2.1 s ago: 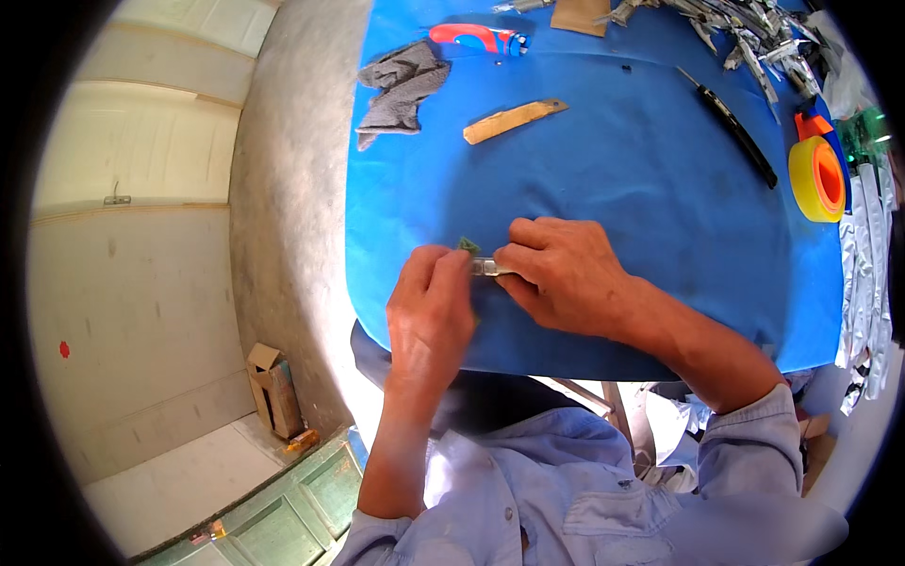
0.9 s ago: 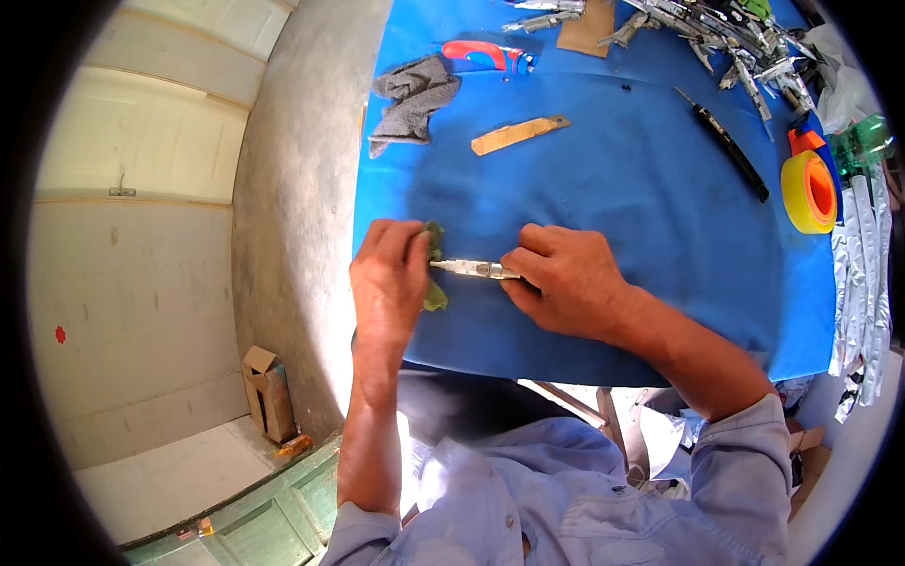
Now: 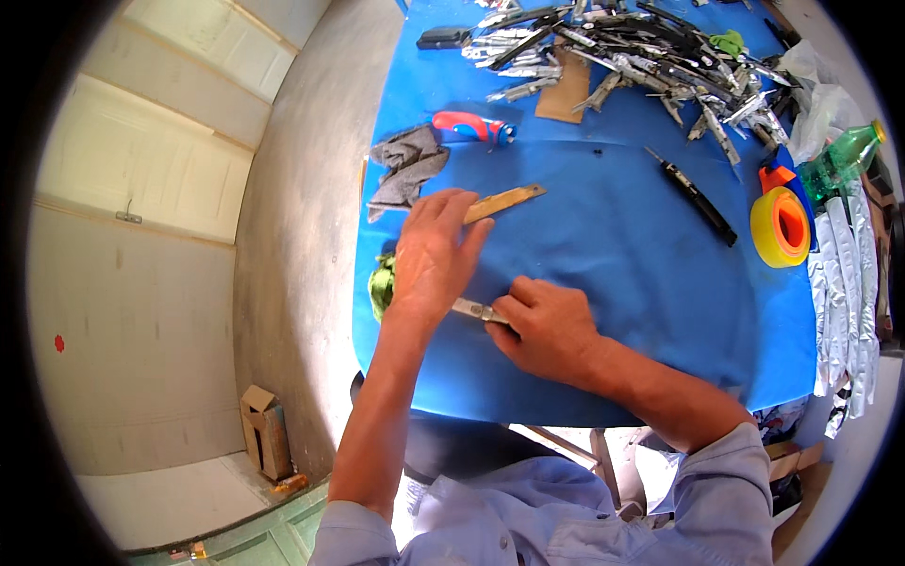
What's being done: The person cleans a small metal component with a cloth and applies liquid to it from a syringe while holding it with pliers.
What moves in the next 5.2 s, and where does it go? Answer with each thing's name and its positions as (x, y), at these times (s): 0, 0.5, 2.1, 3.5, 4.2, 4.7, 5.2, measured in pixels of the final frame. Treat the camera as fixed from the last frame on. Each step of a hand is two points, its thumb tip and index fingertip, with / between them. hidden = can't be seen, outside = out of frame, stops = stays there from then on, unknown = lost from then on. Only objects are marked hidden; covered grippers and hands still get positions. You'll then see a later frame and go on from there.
tan flat scraper blade: (501, 202) (468, 233) (454, 338) stops
left hand: (482, 222)/(472, 195) (463, 241)/(461, 236) (446, 338)/(452, 341) stops
right hand: (495, 326)/(510, 320) (494, 328)/(508, 321) (496, 346)/(513, 336) unknown

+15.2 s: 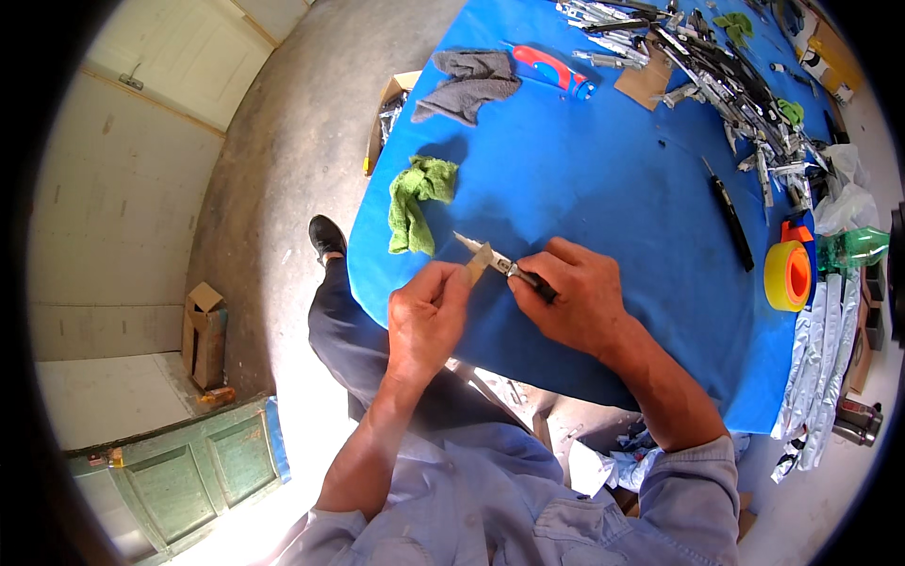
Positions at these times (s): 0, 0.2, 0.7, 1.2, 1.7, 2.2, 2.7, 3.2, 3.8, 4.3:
tan flat scraper blade: (474, 272) (475, 275) (476, 271) (488, 279) (490, 278) (490, 279) (493, 283) (491, 280) stops
left hand: (464, 270)/(464, 279) (466, 274)/(466, 283) (466, 269)/(466, 279) (478, 281)/(480, 289) (480, 280)/(480, 288) (479, 281)/(479, 289) (483, 284)/(481, 292) (481, 279)/(479, 290) stops

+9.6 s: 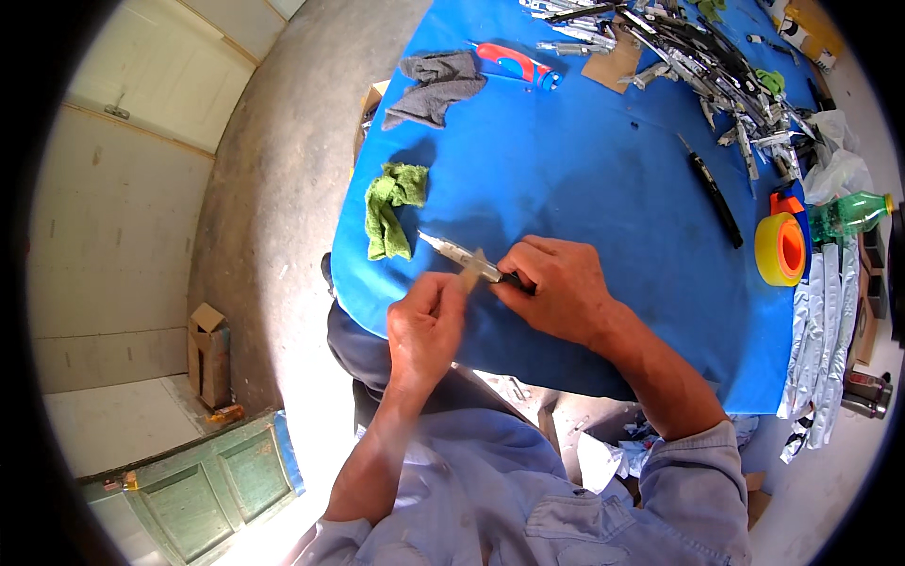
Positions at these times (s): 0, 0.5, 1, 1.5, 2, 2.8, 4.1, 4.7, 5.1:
tan flat scraper blade: (468, 277) (468, 278) (473, 280) (465, 276) (461, 276) (465, 273) (463, 271) (410, 220) (462, 152)
left hand: (457, 279)/(461, 290) (456, 274)/(460, 284) (460, 281)/(462, 292) (457, 276)/(459, 287) (454, 279)/(457, 288) (456, 274)/(459, 282) (455, 273)/(458, 284) (400, 228)/(403, 234) (456, 152)/(449, 149)

